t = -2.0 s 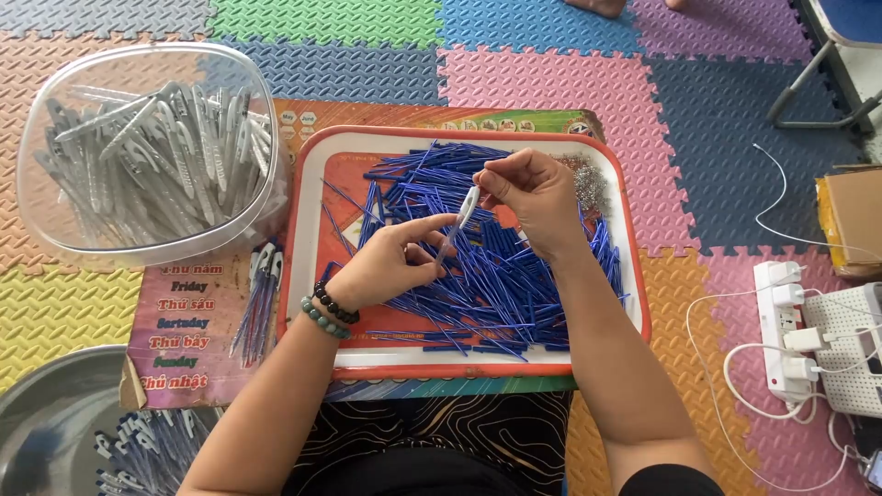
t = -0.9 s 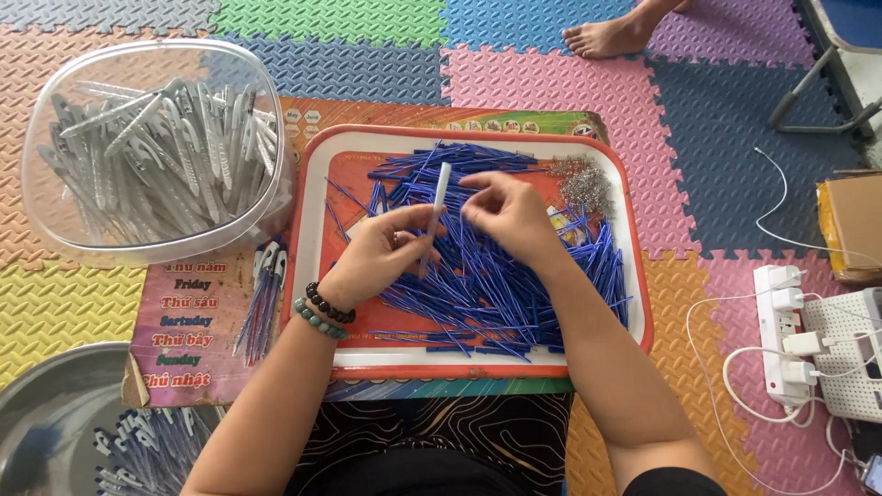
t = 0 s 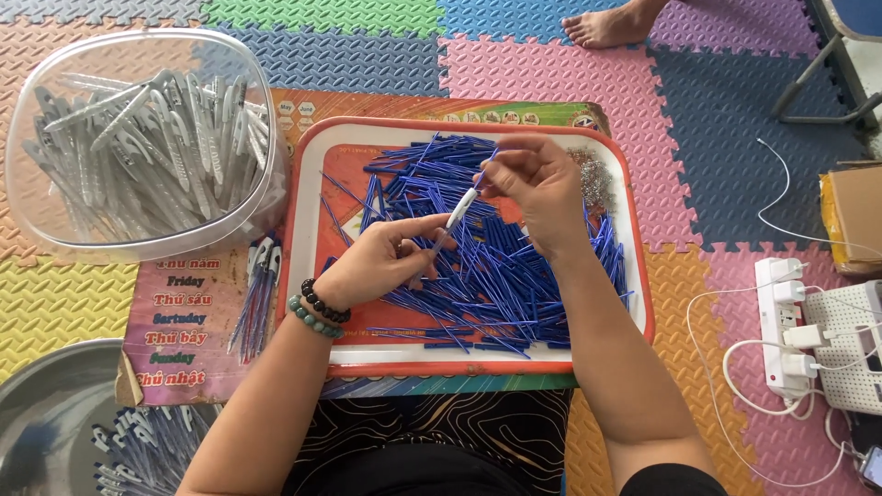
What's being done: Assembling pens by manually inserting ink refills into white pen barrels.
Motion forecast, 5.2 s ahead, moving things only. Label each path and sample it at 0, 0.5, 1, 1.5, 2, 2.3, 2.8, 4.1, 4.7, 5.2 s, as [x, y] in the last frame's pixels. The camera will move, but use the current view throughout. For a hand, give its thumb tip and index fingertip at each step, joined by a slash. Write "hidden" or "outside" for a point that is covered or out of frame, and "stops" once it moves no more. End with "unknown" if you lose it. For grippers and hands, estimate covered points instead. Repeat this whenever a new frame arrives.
clear pen barrel with white clip: [451, 227] [429, 209] [433, 210] [448, 227] stops
short blue pen plunger: hidden hidden [483, 224] [506, 159] [489, 171] [491, 171] [490, 173] [482, 184] hidden hidden
left hand: [424, 257]/[448, 213] [419, 236]/[429, 188] [421, 237]/[431, 193] [423, 255]/[445, 214] [423, 253]/[445, 212] [425, 247]/[446, 211] stops
right hand: [493, 163]/[503, 142] [493, 205]/[496, 205] [484, 223]/[489, 215] [518, 150]/[525, 132] [500, 165]/[503, 148] [501, 167]/[500, 150] [499, 168]/[497, 154] [482, 174]/[484, 184] [484, 180]/[483, 180] [486, 183]/[482, 183]

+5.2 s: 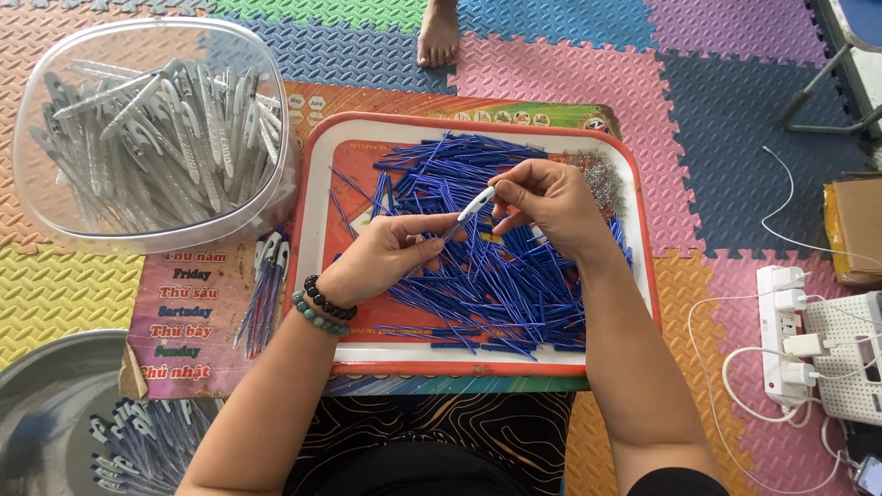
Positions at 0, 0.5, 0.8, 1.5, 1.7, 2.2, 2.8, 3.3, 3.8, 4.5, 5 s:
clear pen barrel with white clip: [460, 220] [440, 212] [271, 251] hidden hidden hidden hidden hidden hidden hidden hidden
clear pen barrel with white clip: hidden hidden hidden hidden hidden hidden [292, 59] [439, 192] [458, 220] [466, 226] [454, 221]
left hand: [437, 243]/[456, 212] [410, 242]/[434, 206] [257, 288]/[263, 249] [172, 188]/[169, 171] [105, 129]/[110, 111] [199, 146]/[174, 120] [315, 120]/[317, 92] [444, 206]/[447, 181] [459, 238]/[462, 202] [460, 253]/[465, 212] [452, 244]/[456, 204]
right hand: [499, 182]/[494, 182] [525, 160]/[523, 145] [522, 153]/[522, 146] [579, 178]/[587, 182] [570, 188]/[594, 184] [584, 189]/[586, 178] [569, 172]/[576, 177] [534, 174]/[543, 172] [524, 162]/[518, 151] [491, 185]/[495, 177] [477, 205]/[483, 191]

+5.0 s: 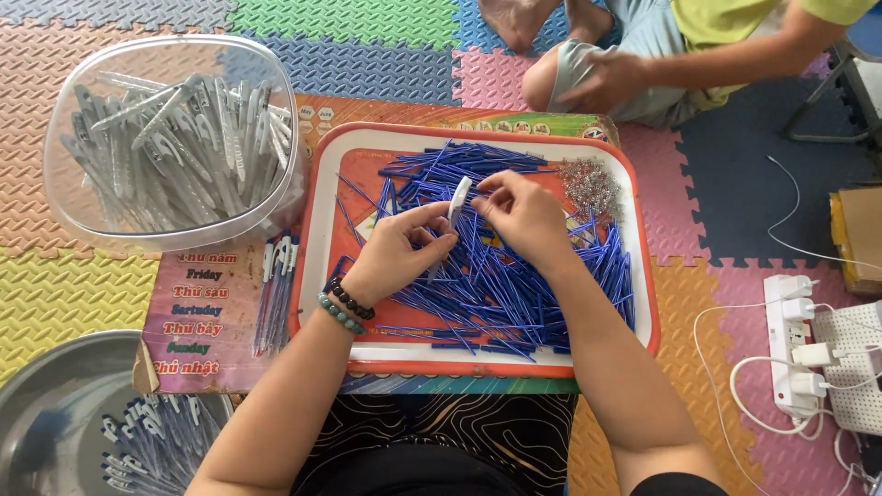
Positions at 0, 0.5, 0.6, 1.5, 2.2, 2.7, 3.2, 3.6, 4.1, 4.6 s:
clear pen barrel with white clip: [451, 220] [454, 228] [456, 230] [460, 228] [435, 203] [434, 203] [457, 226] stops
thin blue ink refill: [473, 201] [521, 167] [522, 166] [493, 186] hidden hidden hidden hidden hidden hidden
short blue pen plunger: hidden hidden hidden hidden hidden [500, 227] [501, 172] [501, 171] [494, 177] [492, 181]
left hand: [449, 243]/[453, 204] [447, 251]/[455, 212] [447, 252]/[457, 214] [450, 251]/[462, 215] [442, 224]/[436, 183] [437, 213]/[434, 183] [451, 247]/[460, 218] [448, 245]/[460, 215] stops
right hand: [474, 205]/[480, 191] [554, 143]/[562, 134] [564, 140]/[571, 129] [515, 157]/[525, 144] [498, 243]/[507, 230] [504, 229]/[505, 221] [506, 166]/[513, 140] [509, 162]/[520, 146] [503, 166]/[506, 154] [502, 166]/[499, 169]

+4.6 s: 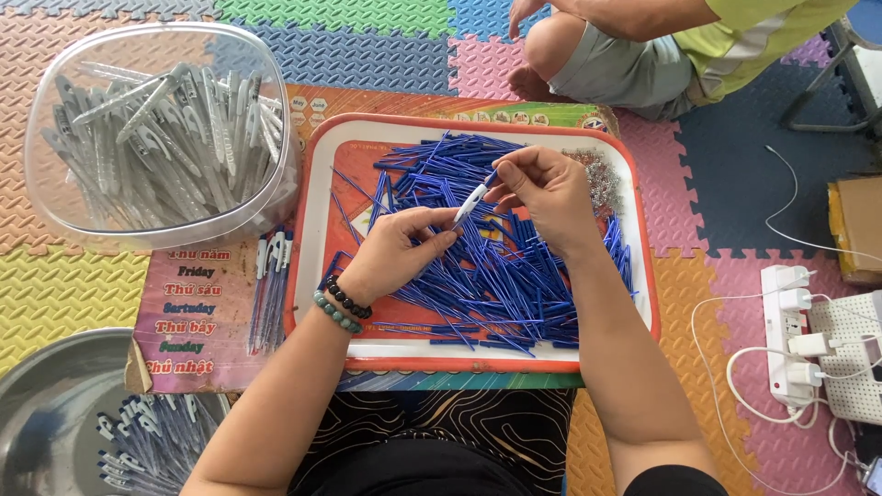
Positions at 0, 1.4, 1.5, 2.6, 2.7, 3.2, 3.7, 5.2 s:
clear pen barrel with white clip: [458, 219] [459, 221] [459, 221] [461, 223] [459, 218] [278, 276] [278, 272] hidden
left hand: [448, 238]/[460, 208] [449, 237]/[462, 210] [449, 237]/[462, 211] [450, 239]/[465, 215] [450, 237]/[463, 211] [277, 292]/[269, 269] [293, 286]/[282, 265] [258, 119]/[255, 98]
right hand: [502, 162]/[499, 165] [489, 178]/[497, 189] [489, 177]/[497, 189] [492, 172]/[498, 202] [499, 169]/[498, 192] [553, 160]/[558, 157] [569, 185]/[576, 178] [549, 177]/[555, 173]

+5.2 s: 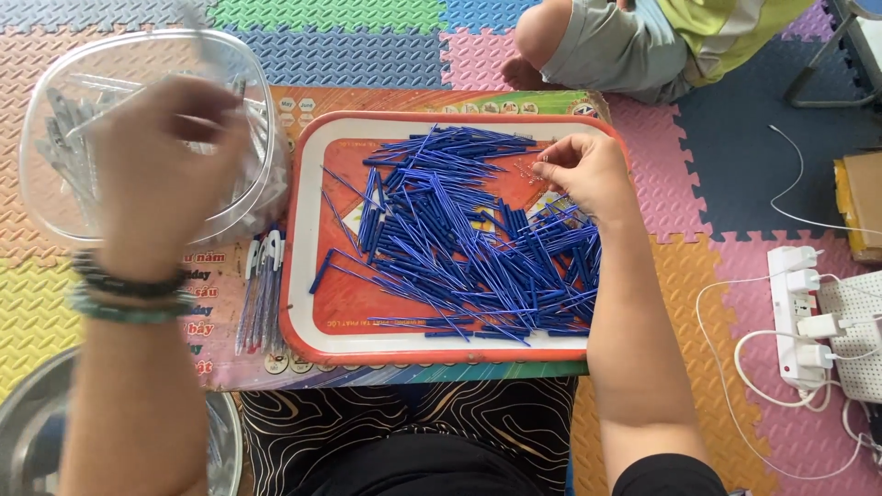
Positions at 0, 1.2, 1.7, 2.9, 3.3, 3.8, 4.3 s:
clear pen barrel with white clip: [207, 62] [454, 222] [455, 218] [448, 207] [433, 200] [424, 195] [420, 194]
small metal spring: [532, 174] [477, 175] hidden hidden hidden hidden hidden
left hand: [236, 123]/[231, 102] [444, 248]/[456, 212] [442, 243]/[457, 207] [435, 232]/[449, 199] [426, 222]/[433, 187] [422, 217]/[425, 184] [417, 217]/[421, 182]
right hand: [537, 170]/[542, 165] [483, 160]/[494, 155] [474, 168]/[483, 171] [482, 169]/[479, 164] [487, 232]/[484, 208] [460, 239]/[465, 224] [462, 228]/[457, 225]

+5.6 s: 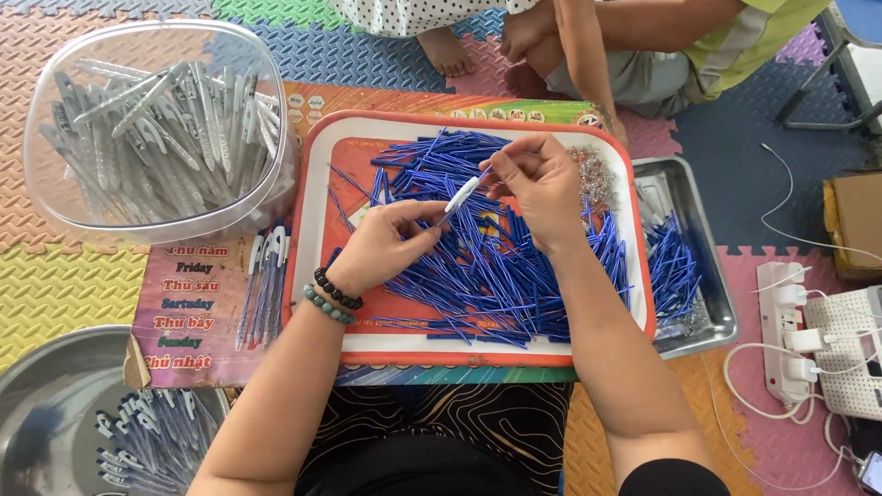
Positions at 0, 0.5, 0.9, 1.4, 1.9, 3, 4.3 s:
clear pen barrel with white clip: [448, 212] [437, 204] [442, 208] [449, 215] [450, 215] [445, 206] [410, 192]
short blue pen plunger: hidden hidden [497, 181] [495, 163] [492, 165] [484, 178] hidden
left hand: [431, 234]/[447, 203] [427, 226]/[440, 194] [430, 231]/[442, 200] [433, 238]/[449, 205] [433, 235]/[450, 203] [428, 224]/[446, 198] [395, 213]/[411, 184]
right hand: [497, 152]/[505, 148] [500, 212]/[495, 195] [497, 189]/[494, 167] [503, 155]/[519, 138] [495, 161]/[505, 144] [488, 174]/[485, 168] [529, 175]/[528, 167]

